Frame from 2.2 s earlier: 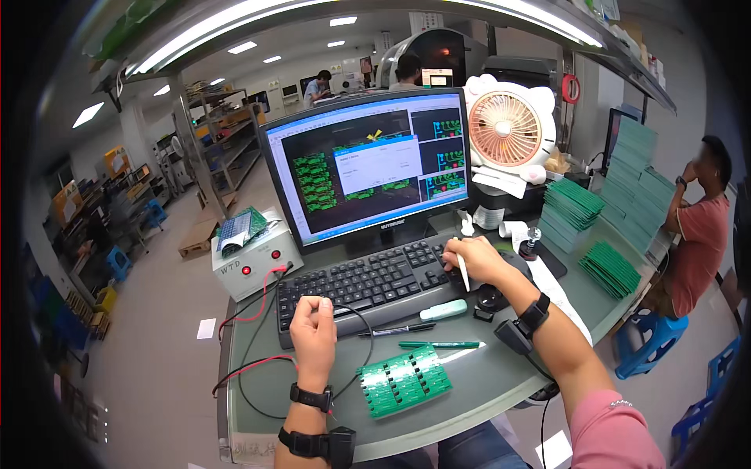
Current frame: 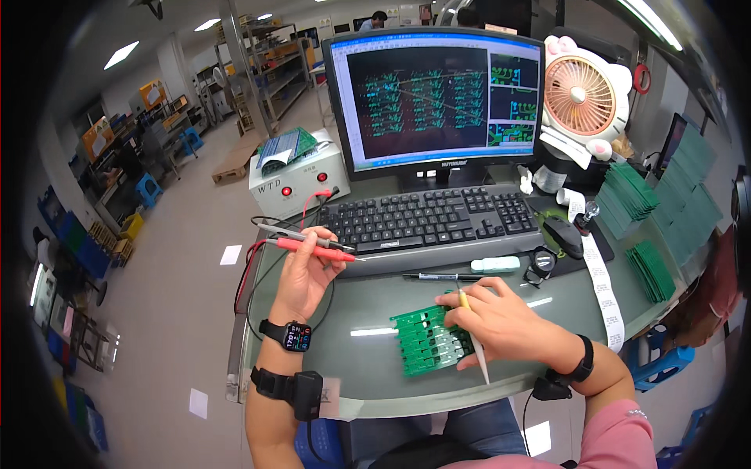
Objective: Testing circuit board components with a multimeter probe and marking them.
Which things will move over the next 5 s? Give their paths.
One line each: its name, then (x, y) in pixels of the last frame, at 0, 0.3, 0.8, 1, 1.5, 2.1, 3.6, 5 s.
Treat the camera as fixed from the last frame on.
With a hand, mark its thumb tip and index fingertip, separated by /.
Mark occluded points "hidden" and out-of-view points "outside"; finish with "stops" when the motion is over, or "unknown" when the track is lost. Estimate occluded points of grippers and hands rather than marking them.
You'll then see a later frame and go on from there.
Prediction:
red multimeter probe: (315, 250) (313, 251) (316, 257) (335, 290) (365, 384) (366, 386) (374, 376) (374, 382)
grey multimeter probe: (307, 238) (305, 239) (307, 245) (325, 271) (362, 375) (359, 379) (365, 359) (363, 372)
white craft knife with yellow collar: (474, 335) (474, 338) (486, 340) (492, 336) (495, 327) (492, 339) (490, 322) (492, 332)
left hand: (309, 231)/(325, 235) (305, 232)/(322, 232) (319, 243)/(327, 238) (341, 269)/(362, 291) (404, 388)/(431, 394) (402, 392)/(424, 387) (403, 378)/(425, 391) (405, 386)/(425, 385)
right hand: (462, 364)/(454, 322) (465, 366)/(455, 330) (473, 370)/(465, 331) (472, 364)/(469, 322) (454, 336)/(445, 330) (449, 350)/(455, 340) (440, 339)/(455, 334) (444, 346)/(456, 339)

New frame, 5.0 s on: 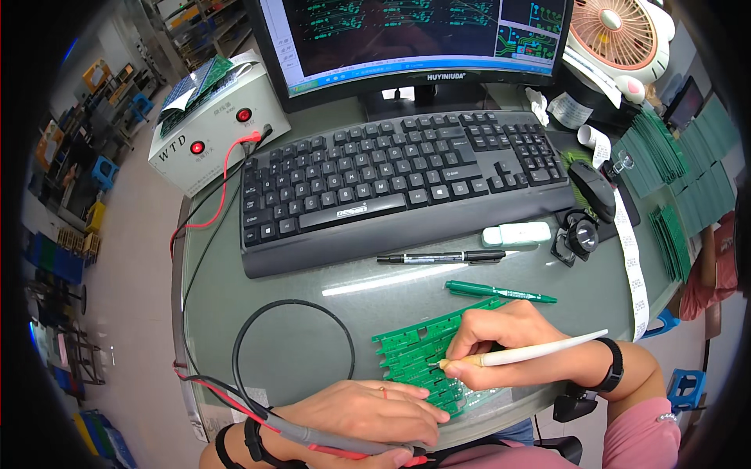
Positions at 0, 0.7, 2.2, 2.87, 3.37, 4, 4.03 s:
green circuit board panel: (437, 356) (435, 357) (461, 379) (461, 379) (461, 379) (451, 376) (451, 375)
red multimeter probe: (358, 455) (362, 454) (275, 319) (324, 365) (325, 339) (332, 342) (333, 342)
grey multimeter probe: (340, 442) (342, 441) (228, 265) (322, 309) (318, 275) (327, 276) (328, 276)
white craft knife with yellow collar: (522, 353) (524, 350) (563, 273) (541, 339) (560, 360) (517, 348) (517, 348)
green marker pen: (500, 292) (500, 292) (520, 257) (501, 308) (555, 311) (505, 319) (505, 319)
left hand: (405, 461)/(432, 447) (408, 462)/(432, 446) (300, 272)/(357, 286) (394, 348)/(379, 386) (364, 292)/(353, 343) (372, 303)/(365, 350) (371, 303)/(365, 350)
right hand: (452, 374)/(468, 362) (453, 371)/(469, 358) (544, 279)/(546, 259) (475, 332)/(466, 288) (497, 372)/(509, 360) (463, 343)/(473, 333) (462, 343)/(472, 335)

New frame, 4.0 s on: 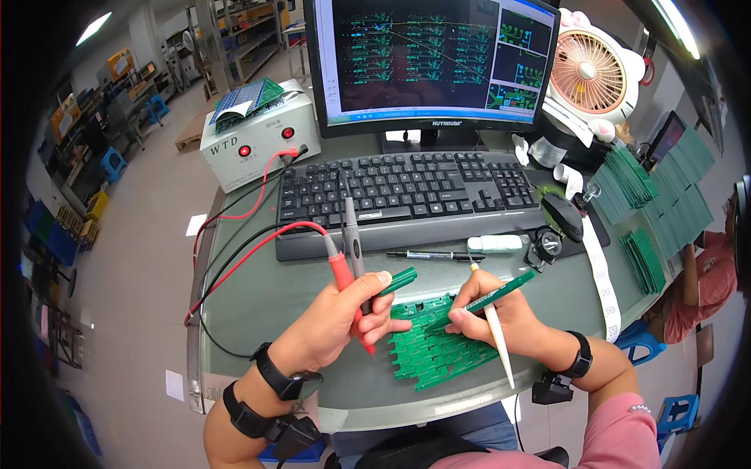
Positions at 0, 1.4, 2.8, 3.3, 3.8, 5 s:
green circuit board panel: (441, 341) (439, 342) (446, 334) (426, 335) (415, 337) (383, 361)
red multimeter probe: (352, 300) (351, 301) (345, 265) (314, 261) (317, 290) (366, 327)
grey multimeter probe: (356, 249) (358, 251) (331, 229) (293, 229) (306, 261) (476, 281)
white craft knife with yellow collar: (494, 324) (492, 327) (478, 258) (449, 342) (498, 332) (507, 306)
green marker pen: (483, 300) (479, 302) (450, 259) (448, 271) stops
left hand: (385, 271)/(376, 309) (384, 275)/(371, 311) (367, 245)/(376, 251) (311, 223)/(355, 244) (297, 235)/(356, 289) (401, 312)/(391, 345)
right hand: (450, 317)/(457, 315) (448, 319)/(456, 315) (451, 260)/(471, 242) (438, 371)/(409, 322) (456, 376)/(459, 315) (449, 291)/(463, 292)

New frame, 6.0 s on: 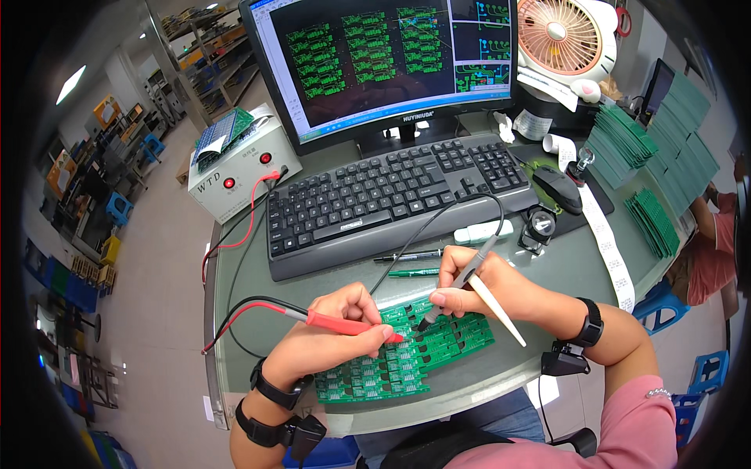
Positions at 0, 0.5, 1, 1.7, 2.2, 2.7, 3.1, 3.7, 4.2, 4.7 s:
green circuit board panel: (371, 366) (371, 366) (371, 366) (371, 366) (345, 348) (350, 306) (427, 307) (428, 325) (422, 325) (540, 244)
red multimeter probe: (352, 328) (354, 333) (357, 343) (358, 347) (297, 293) (268, 287) (266, 304) (310, 312) (310, 312) (299, 302)
grey multimeter probe: (460, 280) (461, 281) (461, 281) (462, 280) (273, 253) (234, 273) (245, 269) (303, 281) (306, 283) (296, 266)
white craft knife with yellow collar: (493, 305) (493, 306) (494, 306) (492, 306) (446, 249) (425, 306) (469, 308) (477, 311) (474, 313) (571, 268)
left hand: (390, 331)/(374, 324) (391, 336)/(371, 327) (393, 342)/(371, 332) (395, 343)/(375, 331) (323, 268)/(339, 288) (273, 254)/(306, 258) (263, 266)/(315, 301) (340, 304)/(382, 318) (338, 304)/(377, 326) (313, 288)/(317, 310)
right hand: (431, 300)/(451, 292) (432, 299)/(451, 294) (431, 296)/(450, 292) (431, 297)/(450, 292) (375, 229)/(390, 239) (395, 347)/(369, 274) (436, 360)/(419, 288) (466, 350)/(455, 305) (464, 355)/(453, 308) (543, 297)/(562, 242)

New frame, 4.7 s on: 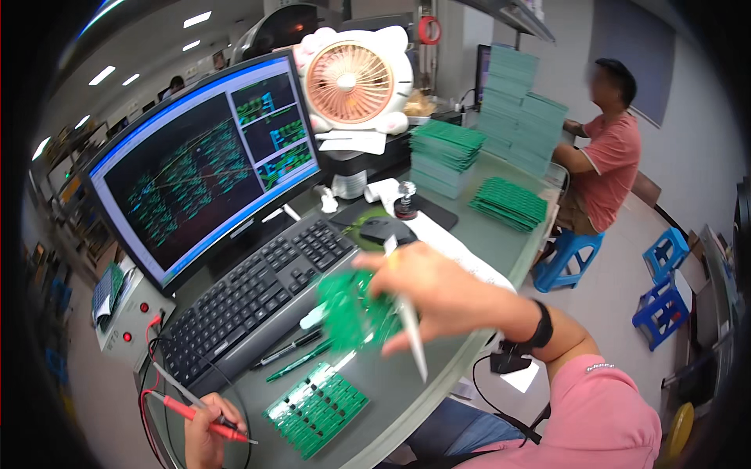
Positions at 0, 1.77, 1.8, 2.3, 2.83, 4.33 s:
red multimeter probe: (205, 420) (255, 433) stops
grey multimeter probe: (188, 395) (251, 419) stops
white craft knife with yellow collar: (406, 311) (518, 259) (518, 259) (533, 248) (389, 341) (340, 220)
left hand: (214, 406)/(227, 421) (501, 327)/(484, 294) (501, 326)/(485, 294) (499, 327)/(485, 292) (235, 327)/(233, 311) unknown
right hand: (394, 345)/(384, 295) (493, 274)/(489, 270) (492, 274)/(489, 270) (499, 258)/(506, 257) (332, 349)/(317, 341) (322, 212)/(326, 212)

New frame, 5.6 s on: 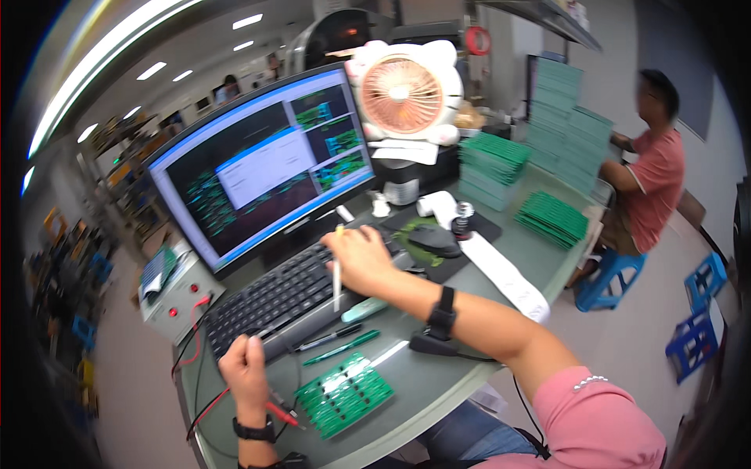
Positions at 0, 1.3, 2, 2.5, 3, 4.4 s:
red multimeter probe: (282, 414) (282, 414) (282, 414) (282, 414) (282, 414) (192, 435)
grey multimeter probe: (282, 402) (282, 402) (282, 402) (282, 402) (282, 402) (184, 414)
white craft knife with yellow collar: (338, 270) (380, 236) (388, 234) (387, 245) (391, 248) (318, 341)
right hand: (333, 264)/(329, 239) (358, 226)/(364, 232) (371, 228)/(379, 228) (367, 241)/(373, 239) (369, 240)/(378, 242) (305, 355)/(299, 338)

